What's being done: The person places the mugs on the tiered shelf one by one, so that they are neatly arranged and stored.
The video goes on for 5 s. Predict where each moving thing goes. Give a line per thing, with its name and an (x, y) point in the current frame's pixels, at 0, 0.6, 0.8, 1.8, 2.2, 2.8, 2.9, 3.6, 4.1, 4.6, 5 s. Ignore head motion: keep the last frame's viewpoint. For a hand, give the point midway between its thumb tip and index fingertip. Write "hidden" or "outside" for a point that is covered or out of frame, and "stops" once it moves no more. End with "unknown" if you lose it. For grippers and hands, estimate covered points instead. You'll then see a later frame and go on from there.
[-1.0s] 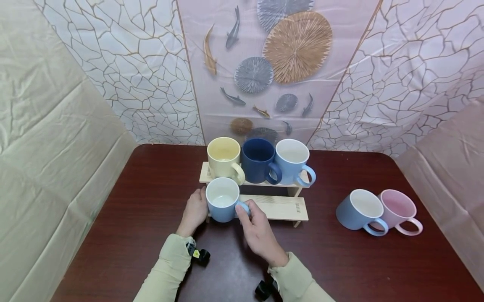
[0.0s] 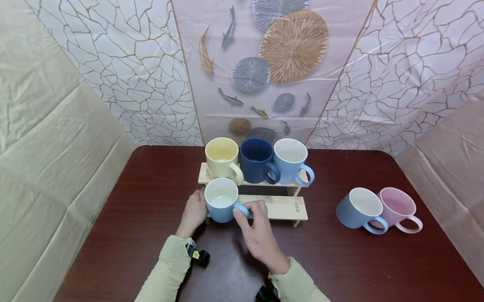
light blue mug with white interior: (359, 208) (359, 208) (359, 208) (358, 207) (358, 206) (354, 206) (354, 206) (321, 205) (288, 206) (274, 203) (265, 201)
right hand: (243, 210) (349, 200) (384, 204) (384, 217) (379, 219) (377, 221) (376, 221) (347, 221) (314, 217) (297, 212) (290, 208)

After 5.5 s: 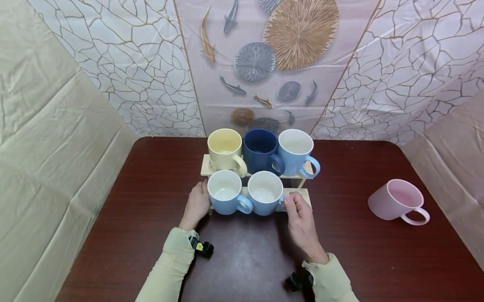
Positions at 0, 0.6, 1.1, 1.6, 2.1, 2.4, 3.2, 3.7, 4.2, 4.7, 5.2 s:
right hand: (289, 200) (287, 198) (286, 198) (285, 199) (285, 200) (284, 201) (307, 198) (430, 209) (433, 210) (427, 210) (421, 213)

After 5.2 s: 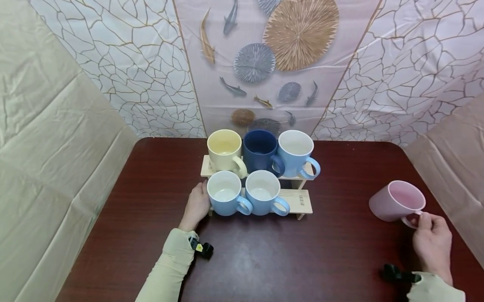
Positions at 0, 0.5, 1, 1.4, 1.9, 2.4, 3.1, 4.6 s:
pink mug: (397, 201) (394, 199) (394, 199) (385, 199) (351, 194) (328, 194) (318, 196) hidden
right hand: (423, 215) (413, 214) (413, 214) (406, 214) (376, 211) (353, 209) (345, 211) unknown

